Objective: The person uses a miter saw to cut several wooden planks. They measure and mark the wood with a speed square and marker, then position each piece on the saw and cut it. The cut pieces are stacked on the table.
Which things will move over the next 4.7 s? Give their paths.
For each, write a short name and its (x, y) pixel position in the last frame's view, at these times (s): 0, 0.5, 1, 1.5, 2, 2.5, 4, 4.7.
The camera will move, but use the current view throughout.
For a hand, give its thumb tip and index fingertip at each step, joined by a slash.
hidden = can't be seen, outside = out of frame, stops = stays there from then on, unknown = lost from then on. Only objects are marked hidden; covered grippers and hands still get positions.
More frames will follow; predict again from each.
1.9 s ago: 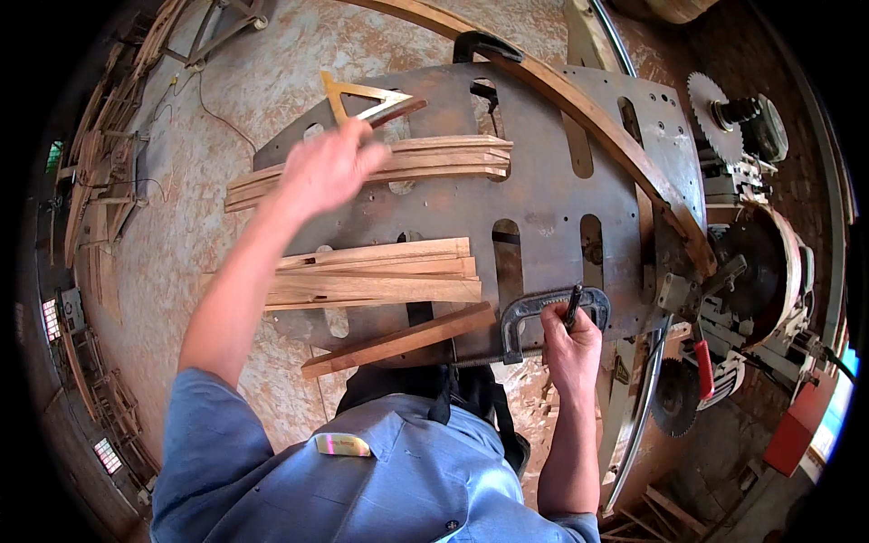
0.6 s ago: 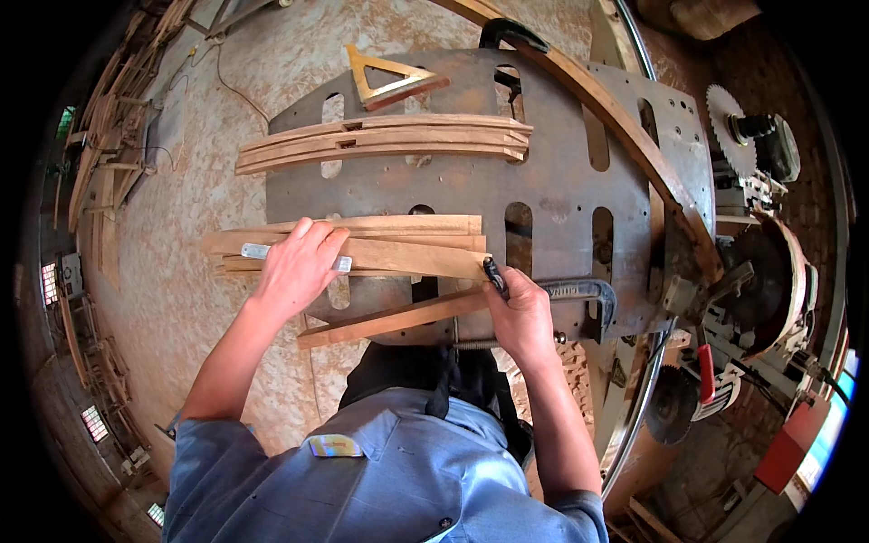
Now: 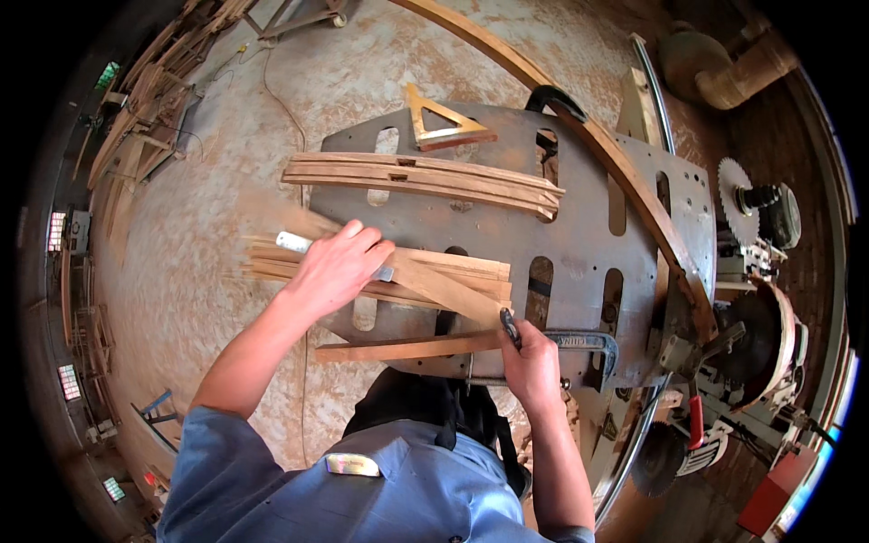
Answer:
black marker pen: (512, 330) (477, 316) (537, 351) (446, 401) (454, 413) (371, 430) (328, 534) outside
short steel ruler: (334, 257) (385, 206) (382, 284) (383, 384) (377, 396) (313, 432) outside outside
light wooden plank with pointed end: (394, 269) (402, 223) (389, 204) (389, 204) (389, 204) (389, 204) hidden hidden
left hand: (370, 270)/(384, 250) (386, 215)/(406, 205) (417, 286)/(401, 271) (369, 340)/(383, 328) (326, 374)/(340, 376) (271, 425)/(279, 433) outside outside
right hand: (502, 335)/(507, 328) (476, 327)/(485, 322) (517, 361)/(517, 363) (420, 405)/(420, 398) (424, 413)/(424, 420) (351, 440)/(362, 438) (341, 540)/(343, 536) outside

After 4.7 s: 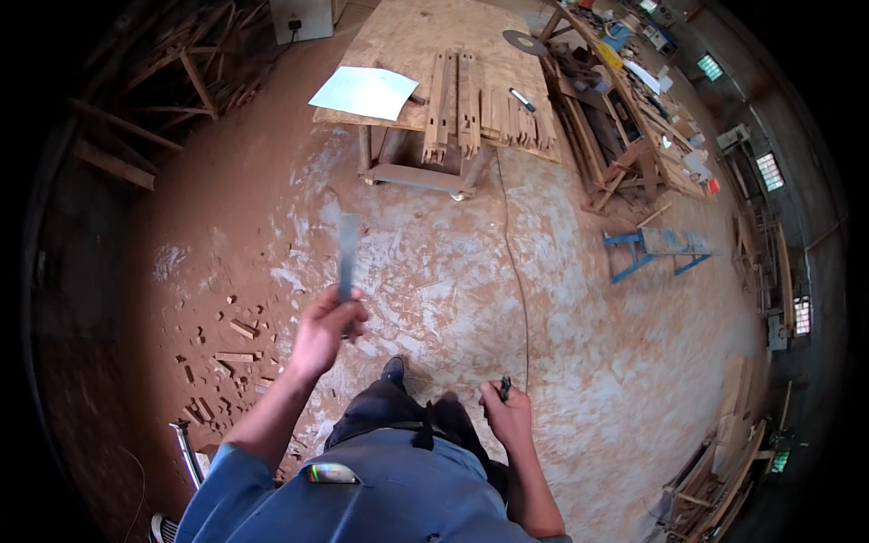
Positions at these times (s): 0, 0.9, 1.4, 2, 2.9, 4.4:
black marker pen: (504, 390) (493, 218) (493, 178) (447, 159) (495, 150) (507, 149)
short steel ruler: (346, 271) (369, 216) (399, 191) (379, 219) (432, 176) (454, 148)
long slotted wooden rail: (447, 106) (447, 106) (447, 106) (447, 106) (473, 94) (479, 109)
left hand: (350, 303)/(358, 295) (377, 231)/(380, 227) (406, 200)/(412, 206) (376, 224)/(383, 233) (423, 179)/(425, 181) (481, 148)/(486, 147)
right hand: (483, 385)/(481, 396) (480, 218)/(480, 231) (481, 181)/(480, 189) (439, 156)/(436, 173) (495, 118)/(474, 119) (503, 135)/(488, 147)

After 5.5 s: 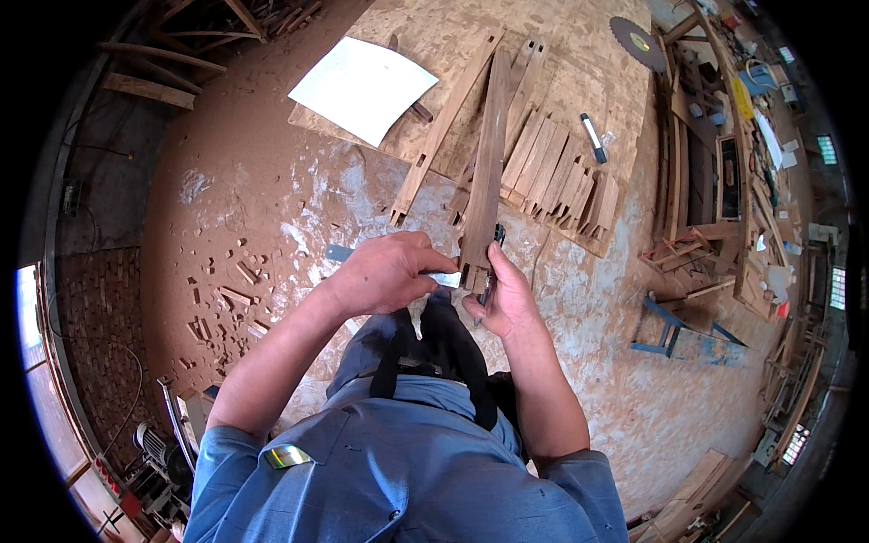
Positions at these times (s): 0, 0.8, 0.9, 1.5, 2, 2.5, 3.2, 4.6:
black marker pen: (492, 265) (489, 267) (489, 267) (490, 267) (484, 268) (450, 224) (446, 211) (362, 355)
short steel ruler: (392, 267) (392, 268) (392, 268) (393, 269) (386, 270) (304, 315) (265, 329) (339, 401)
long slotted wooden rail: (489, 170) (488, 170) (488, 170) (488, 170) (483, 168) (463, 134) (465, 127) (461, 135)
left hand: (430, 285)/(451, 271) (429, 287)/(451, 271) (429, 286)/(451, 271) (428, 287)/(450, 271) (422, 289)/(440, 272) (332, 316)/(339, 301) (292, 328)/(299, 315) (347, 409)/(347, 392)
right hand: (496, 240)/(469, 250) (493, 241)/(468, 252) (492, 240)/(467, 251) (492, 241)/(468, 252) (483, 248)/(458, 256) (427, 226)/(431, 231) (426, 208)/(431, 218) (357, 364)/(372, 357)

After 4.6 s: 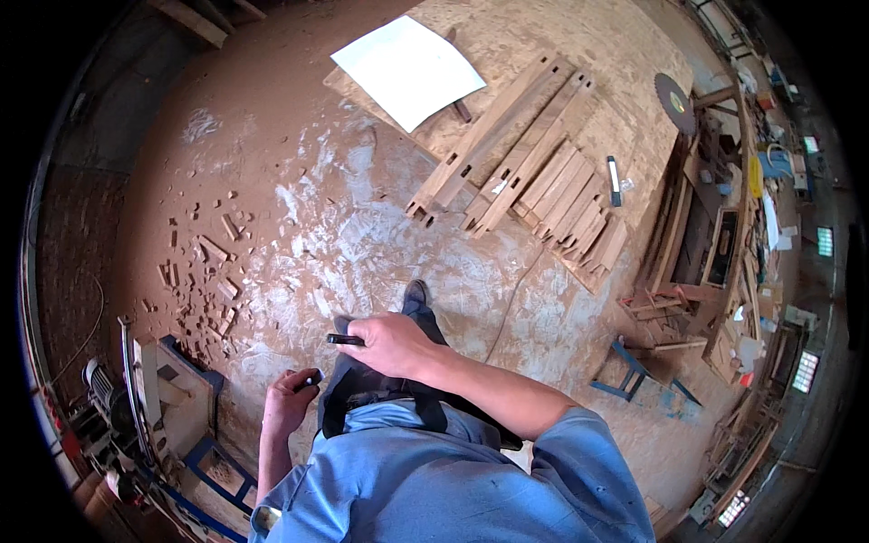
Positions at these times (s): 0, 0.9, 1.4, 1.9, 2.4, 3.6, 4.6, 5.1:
black marker pen: (348, 339) (365, 388) (360, 350) (555, 265) (564, 239) (570, 265) (236, 398) (192, 450)
short steel ruler: (307, 381) (312, 441) (314, 436) (317, 425) (322, 430) (321, 459) (304, 531) outside
left hand: (314, 391)/(317, 374) (317, 452)/(315, 439) (318, 446)/(316, 433) (323, 436)/(321, 422) (329, 441)/(326, 426) (336, 445)/(329, 431) (305, 531)/(299, 526) (266, 542)/(265, 540)
right hand: (341, 348)/(358, 344) (351, 399)/(360, 368) (347, 365)/(352, 353) (537, 262)/(534, 269) (549, 234)/(549, 241) (543, 255)/(544, 268) (244, 403)/(251, 403) (198, 453)/(201, 450)

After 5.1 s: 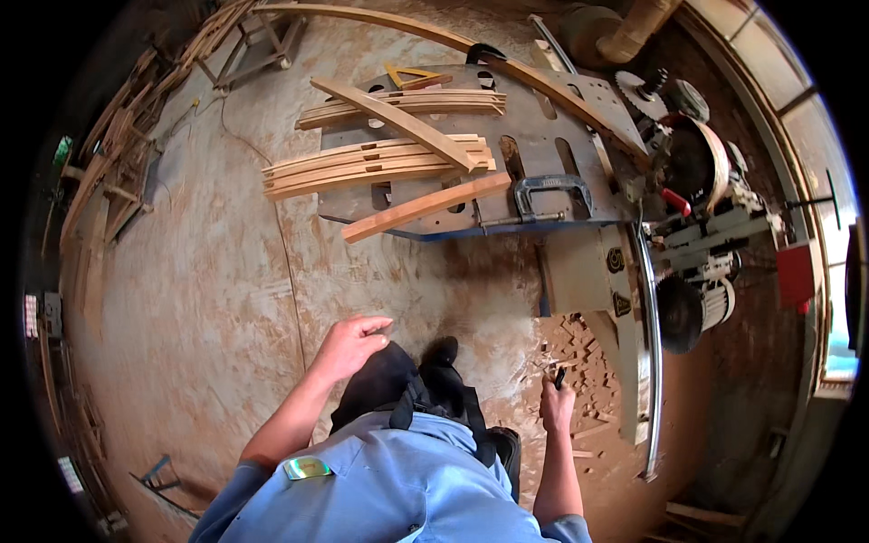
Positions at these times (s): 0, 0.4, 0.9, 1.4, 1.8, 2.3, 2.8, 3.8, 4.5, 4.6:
black marker pen: (559, 379) (574, 282) (560, 201) (551, 175) (562, 164) (535, 150) (514, 159) (508, 162) stops
short steel ruler: (377, 330) (419, 254) (454, 195) (460, 191) stops
left hand: (384, 344)/(389, 324) (421, 265)/(422, 252) (453, 193)/(456, 195) (455, 189)/(455, 193) (461, 188)/(463, 194) stops
right hand: (548, 379)/(543, 391) (555, 279)/(549, 286) (540, 206)/(535, 213) (535, 184)/(528, 191) (563, 149)/(540, 172) (521, 156)/(520, 158) (489, 167)/(489, 165) (478, 173)/(478, 167) stops

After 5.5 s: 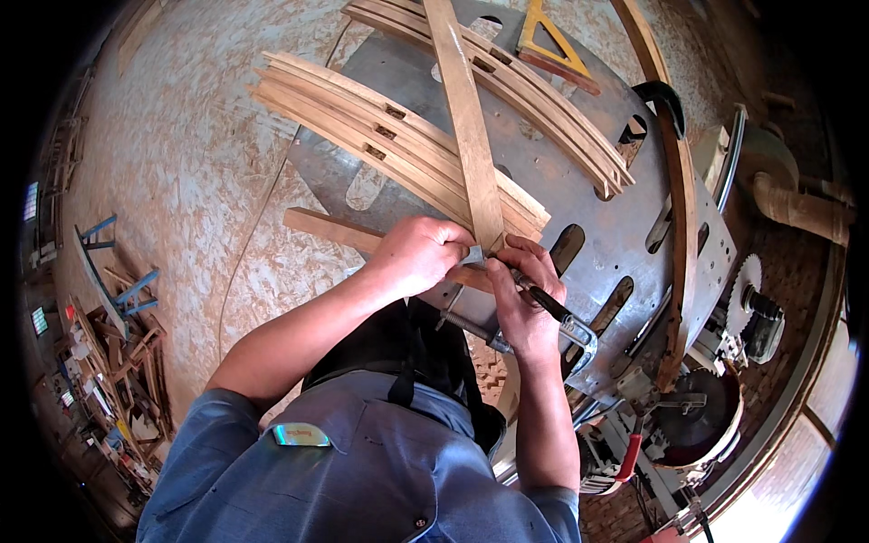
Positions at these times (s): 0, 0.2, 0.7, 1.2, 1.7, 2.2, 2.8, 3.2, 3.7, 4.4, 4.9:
black marker pen: (531, 289) (530, 274) (566, 323) (540, 274) (552, 184) (560, 196) stops
short steel ruler: (470, 255) (467, 235) (480, 274) (505, 279) (559, 193) (571, 202) stops
light wooden plank with pointed end: (464, 109) (464, 109) (464, 109) (464, 109) (464, 109) (462, 96) (469, 89) (639, 131) (712, 239) (679, 244) (696, 249)
left hand: (459, 246)/(470, 243) (458, 230)/(467, 227) (474, 278)/(482, 270) (484, 262)/(492, 254) (404, 136)/(412, 119) (437, 75)/(476, 65) (435, 54)/(479, 54) (572, 71)/(632, 86) (711, 213)/(723, 227) (680, 258)/(678, 247) (472, 306)/(483, 292)
right hand: (491, 263)/(501, 254) (489, 249)/(500, 241) (509, 302)/(506, 302) (516, 288)/(522, 282) (551, 203)/(564, 195) (574, 253)/(591, 242) (523, 335)/(534, 329) (539, 371)/(548, 364) (536, 422)/(541, 418) (522, 423)/(522, 418) (552, 387)/(543, 387)

